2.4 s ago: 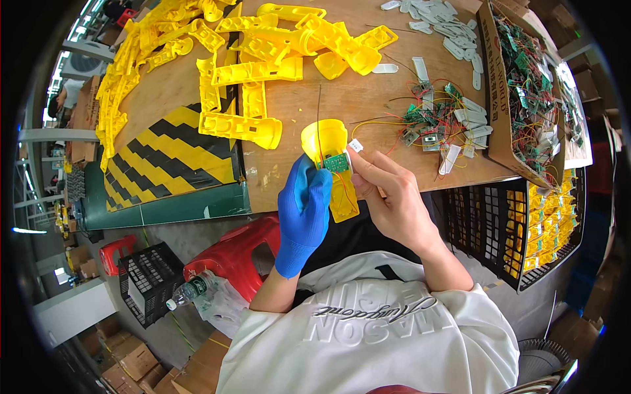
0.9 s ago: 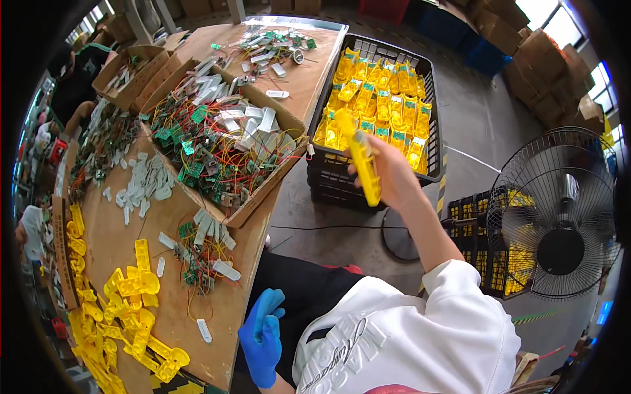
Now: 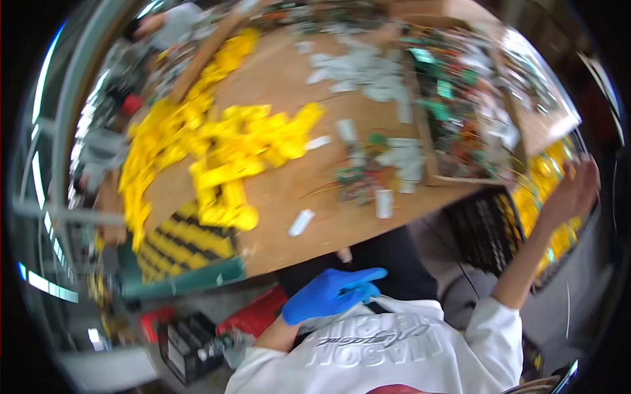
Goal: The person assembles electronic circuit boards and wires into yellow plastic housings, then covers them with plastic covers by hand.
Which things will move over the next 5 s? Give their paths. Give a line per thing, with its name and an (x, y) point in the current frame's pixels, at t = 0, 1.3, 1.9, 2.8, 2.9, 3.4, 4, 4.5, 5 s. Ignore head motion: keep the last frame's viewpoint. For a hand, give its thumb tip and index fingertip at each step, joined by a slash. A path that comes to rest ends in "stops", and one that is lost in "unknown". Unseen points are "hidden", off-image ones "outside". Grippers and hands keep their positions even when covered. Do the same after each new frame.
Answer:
yellow plastic housing: (227, 216) (288, 284) (279, 288) (241, 226) (240, 227) (207, 260) (224, 253) (232, 241) (241, 243)
green circuit board with wires: hidden (342, 190) (309, 125) (256, 226) (257, 226) (234, 224) (250, 239) (257, 239) (258, 244)
left hand: (364, 291)/(377, 270) (274, 281)/(305, 268) (265, 285)/(294, 273) (255, 234)/(230, 217) (255, 234)/(231, 219) (237, 256)/(205, 244) (251, 252)/(225, 246) (257, 251)/(232, 236) (251, 247)/(240, 226)
right hand: (571, 157)/(577, 149) (364, 204)/(346, 187) (314, 131)/(304, 130) (267, 220)/(267, 214) (268, 221)/(268, 216) (242, 225)/(229, 220) (255, 244)/(246, 233) (259, 232)/(266, 237) (279, 245)/(263, 238)

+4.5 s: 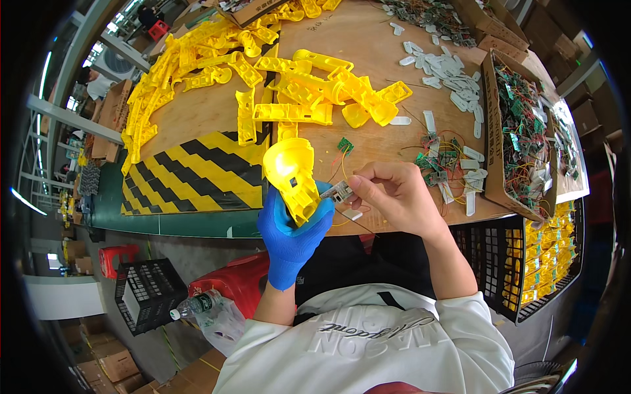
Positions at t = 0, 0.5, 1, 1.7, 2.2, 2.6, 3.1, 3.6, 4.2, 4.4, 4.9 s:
yellow plastic housing: (297, 184) (308, 189) (314, 193) (318, 194) (318, 194) (307, 195) (310, 198) (314, 199) (316, 208) (319, 213) (330, 256)
green circuit board with wires: (338, 192) (340, 198) (332, 182) (325, 181) (321, 182) (314, 187) (315, 188) (318, 190) (319, 199) (323, 208) (336, 257)
left hand: (328, 206)/(302, 178) (328, 199)/(316, 170) (288, 182)/(310, 168) (301, 181)/(316, 170) (299, 190)/(305, 170) (289, 192)/(286, 173) (294, 196)/(288, 171) (299, 201)/(292, 170) (309, 207)/(296, 174) (318, 214)/(304, 177) (335, 258)/(323, 224)
right hand: (352, 184)/(352, 193) (364, 207)/(360, 192) (350, 181)/(351, 170) (338, 185)/(341, 174) (337, 187)/(342, 173) (335, 194)/(333, 173) (339, 200)/(334, 181) (342, 199)/(338, 184) (343, 213)/(343, 194) (346, 228)/(342, 208) (359, 281)/(353, 262)

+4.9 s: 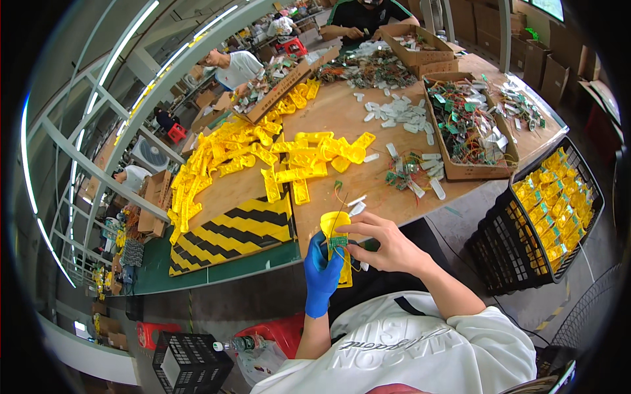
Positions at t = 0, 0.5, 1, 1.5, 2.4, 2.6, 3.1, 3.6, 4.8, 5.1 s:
yellow plastic housing: (338, 249) (349, 258) (352, 249) (341, 216) (332, 208) (333, 209) (331, 215) (336, 214) (348, 210) (347, 211)
green circuit board with wires: (338, 241) (351, 251) (354, 240) (339, 216) (330, 201) (331, 202) (328, 209) (332, 208) (344, 203) (344, 203)
left hand: (341, 247)/(330, 229) (349, 259)/(342, 237) (341, 242)/(344, 232) (326, 209)/(340, 206) (324, 204)/(323, 197) (325, 205)/(324, 197) (319, 211)/(325, 204) (323, 209)/(334, 203) (336, 209)/(343, 203) (338, 210)/(340, 204)
right hand: (354, 249)/(345, 234) (369, 261)/(352, 244) (371, 247)/(356, 228) (367, 239)/(360, 224) (358, 245)/(357, 239) (357, 244)/(356, 233) (349, 231)/(340, 228) (351, 229)/(346, 231) (352, 186)/(348, 179) (354, 200)/(349, 188)

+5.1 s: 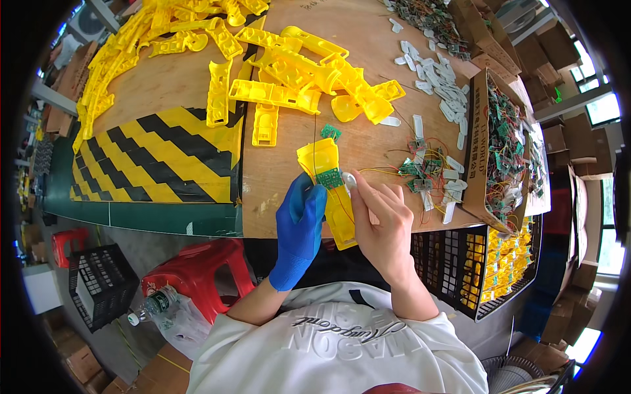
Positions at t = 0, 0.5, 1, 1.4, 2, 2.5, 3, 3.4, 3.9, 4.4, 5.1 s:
yellow plastic housing: (330, 192) (337, 197) (337, 201) (340, 202) (331, 201) (332, 199) (336, 204) (336, 205) (337, 203) (355, 238) (499, 275)
green circuit board with wires: (329, 178) (340, 188) (339, 195) (345, 203) (335, 195) (336, 194) (339, 198) (340, 198) (341, 199) (352, 249) (509, 269)
small white plastic cover: (349, 181) (354, 185) (355, 191) (358, 195) (349, 191) (351, 190) (351, 195) (351, 196) (352, 197) (359, 247) hidden
left hand: (319, 189)/(319, 173) (331, 202)/(325, 176) (329, 207)/(326, 185) (335, 211)/(326, 185) (328, 207)/(321, 179) (329, 207)/(319, 176) (321, 196)/(322, 182) (322, 198)/(323, 186) (321, 202)/(321, 186) (327, 257)/(336, 208) (414, 275)/(412, 238)
right hand: (356, 194)/(356, 173) (361, 208)/(360, 180) (362, 220)/(361, 187) (363, 228)/(365, 192) (354, 213)/(353, 188) (353, 208)/(354, 185) (360, 212)/(360, 180) (359, 223)/(358, 183) (359, 222)/(365, 181) (374, 268)/(391, 232) (505, 274)/(499, 267)

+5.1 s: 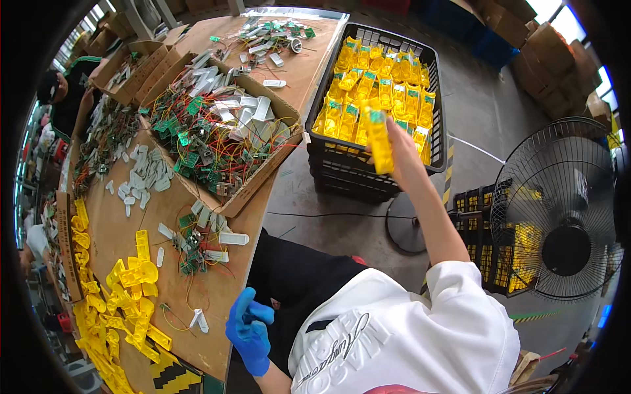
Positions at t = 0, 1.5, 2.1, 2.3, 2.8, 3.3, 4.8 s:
yellow plastic housing: (133, 278) (175, 370) (212, 364) (199, 372) (166, 365) (172, 358) (185, 350)
green circuit board with wires: (165, 307) (165, 307) (165, 301) (165, 299) (183, 342) (197, 340) (188, 341)
left hand: (253, 324)/(242, 288) (191, 371)/(199, 342) (219, 375)/(217, 346) (213, 377)/(204, 356) (189, 349)/(172, 350) (198, 348)/(180, 345) (189, 357)/(183, 339)
right hand: (376, 130)/(370, 129) (197, 331)/(184, 330) (177, 304)/(172, 303) (176, 304)/(165, 300) (191, 346)/(178, 339) (192, 336)/(192, 331) (188, 343)/(182, 333)

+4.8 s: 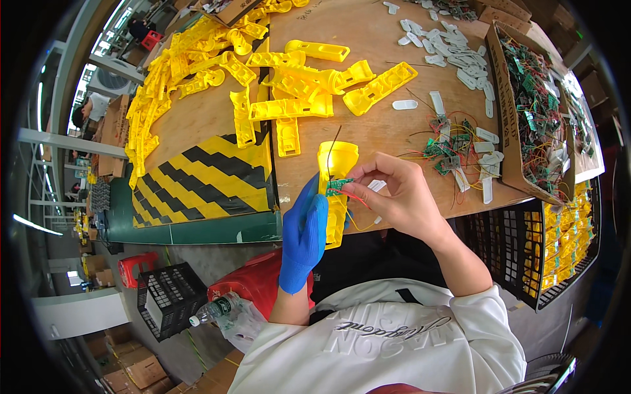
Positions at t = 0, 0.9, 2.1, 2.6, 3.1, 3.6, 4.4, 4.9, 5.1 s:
yellow plastic housing: (334, 193) (323, 193) (322, 197) (310, 191) (310, 183) (317, 199) (318, 191) (344, 185) (348, 188)
green circuit board with wires: (338, 186) (329, 185) (331, 190) (311, 182) (314, 177) (314, 188) (307, 180) (325, 171) (328, 176)
small white plastic cover: hidden hidden hidden hidden hidden hidden hidden (469, 77) (462, 65)
left hand: (319, 200)/(323, 174) (321, 201)/(318, 183) (302, 200)/(310, 191) (293, 188)/(312, 173) (297, 188)/(301, 164) (297, 203)/(305, 179) (298, 193)/(311, 171) (325, 175)/(341, 161) (326, 180)/(344, 167)
right hand: (350, 193)/(353, 178) (348, 198)/(347, 180) (350, 202)/(347, 187) (358, 222)/(352, 201) (345, 240)/(345, 233) (344, 226)/(325, 214) (364, 209)/(361, 213) (476, 78)/(469, 70) (462, 73)/(453, 63)

